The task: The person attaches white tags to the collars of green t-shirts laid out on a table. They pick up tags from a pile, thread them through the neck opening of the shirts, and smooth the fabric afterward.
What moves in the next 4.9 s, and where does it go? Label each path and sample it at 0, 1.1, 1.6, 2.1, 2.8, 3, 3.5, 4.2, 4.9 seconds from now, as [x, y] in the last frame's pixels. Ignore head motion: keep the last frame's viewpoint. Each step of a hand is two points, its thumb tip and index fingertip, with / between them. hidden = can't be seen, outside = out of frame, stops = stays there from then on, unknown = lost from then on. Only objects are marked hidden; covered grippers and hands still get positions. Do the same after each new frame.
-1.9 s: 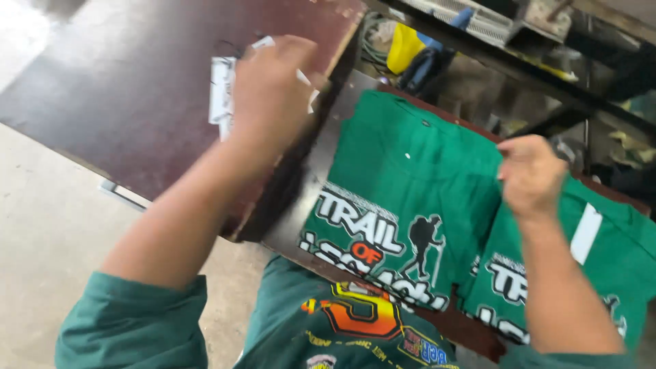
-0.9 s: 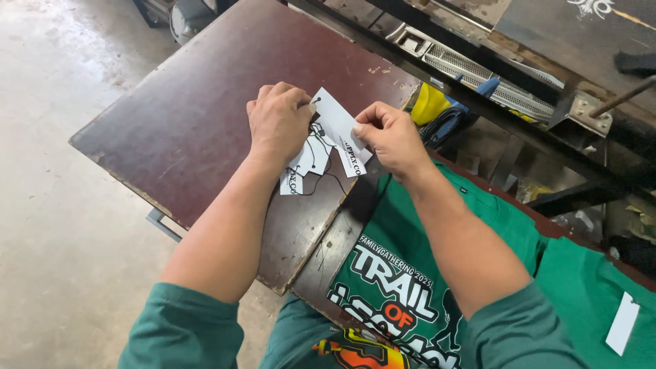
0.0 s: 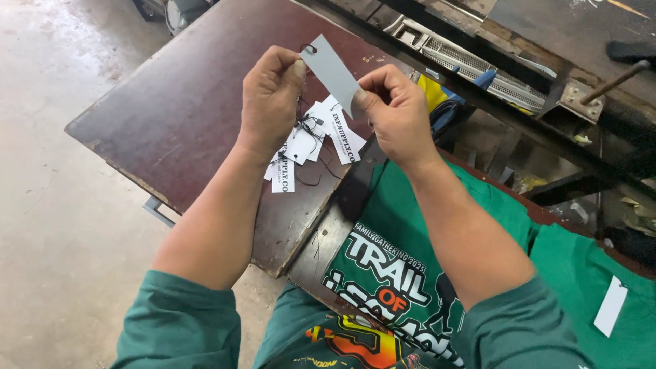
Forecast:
white hang tag with black string: [332, 74] [367, 32] [438, 116] [419, 165] [398, 216] [399, 217] [399, 215] [399, 213] [382, 212]
left hand: [304, 65]/[304, 73] [309, 94]/[312, 101] [332, 113]/[345, 89] [418, 212]/[427, 202] [430, 242]/[444, 212] [430, 239]/[440, 208] [424, 244]/[430, 212] [438, 248]/[442, 241] [441, 223]/[441, 220]
right hand: [353, 92]/[358, 92] [384, 61]/[385, 68] [440, 140]/[437, 136] [438, 232]/[430, 223] [420, 240]/[420, 242] [426, 245]/[427, 240] [432, 239]/[431, 241] [452, 247]/[456, 251] [452, 222]/[454, 223]

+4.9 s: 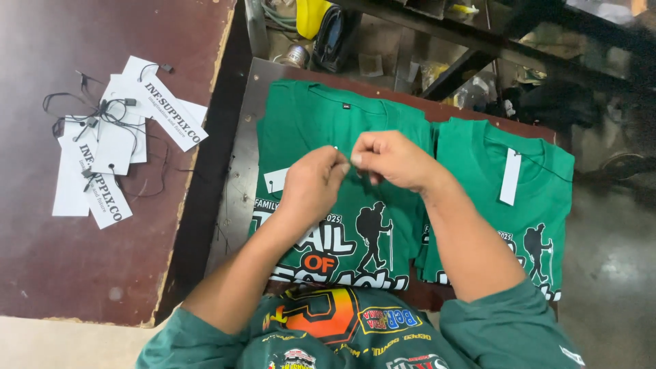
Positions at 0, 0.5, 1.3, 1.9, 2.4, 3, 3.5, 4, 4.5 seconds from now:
white hang tag with black string: [279, 179] [318, 173] [318, 172] [315, 173] stops
left hand: [344, 166]/[343, 163] [330, 99]/[329, 99] [340, 108]/[334, 110] [337, 107]/[333, 106] [335, 106]/[333, 104] [335, 105]/[334, 107] [334, 104]/[333, 106] [335, 107]/[333, 108] [335, 109]/[333, 110]
right hand: [355, 161]/[357, 161] [349, 110]/[351, 105] [360, 101]/[361, 101] [351, 112]/[352, 114] stops

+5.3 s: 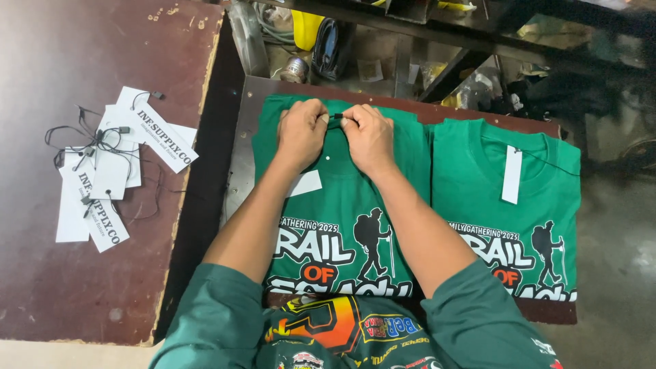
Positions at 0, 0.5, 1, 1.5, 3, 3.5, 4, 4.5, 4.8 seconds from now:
right hand: [343, 122]/[344, 123] [342, 122]/[343, 124] [342, 122]/[343, 123] [342, 121]/[343, 124] [342, 120]/[342, 123] [340, 121]/[341, 124] [340, 121]/[341, 125] [340, 121]/[339, 121] [337, 119]/[334, 114]

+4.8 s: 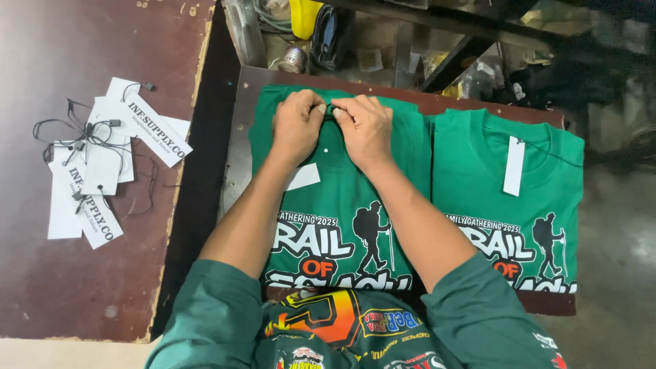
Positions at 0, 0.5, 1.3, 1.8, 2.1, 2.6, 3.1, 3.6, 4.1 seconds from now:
right hand: [336, 110]/[333, 106] [331, 111]/[334, 115] [333, 116]/[341, 115] [333, 118]/[343, 114] [337, 118]/[345, 115] [337, 118]/[345, 116] [337, 118]/[344, 116] [335, 118]/[341, 114] [344, 118]/[345, 104]

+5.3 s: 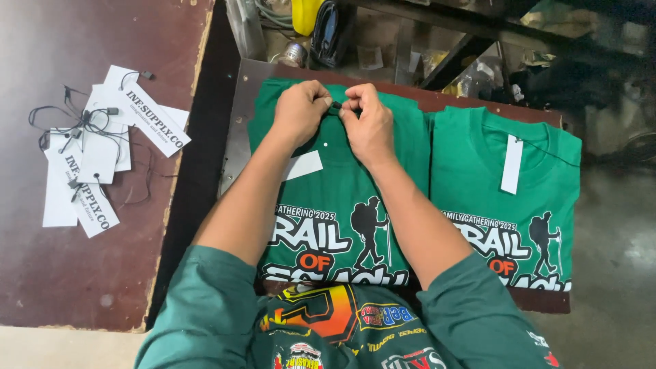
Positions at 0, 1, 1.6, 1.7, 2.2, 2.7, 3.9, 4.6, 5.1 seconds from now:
right hand: [344, 112]/[349, 97] [343, 112]/[349, 97] [344, 113]/[350, 95] [345, 112]/[350, 95] [344, 108]/[348, 102] [340, 110]/[341, 110] stops

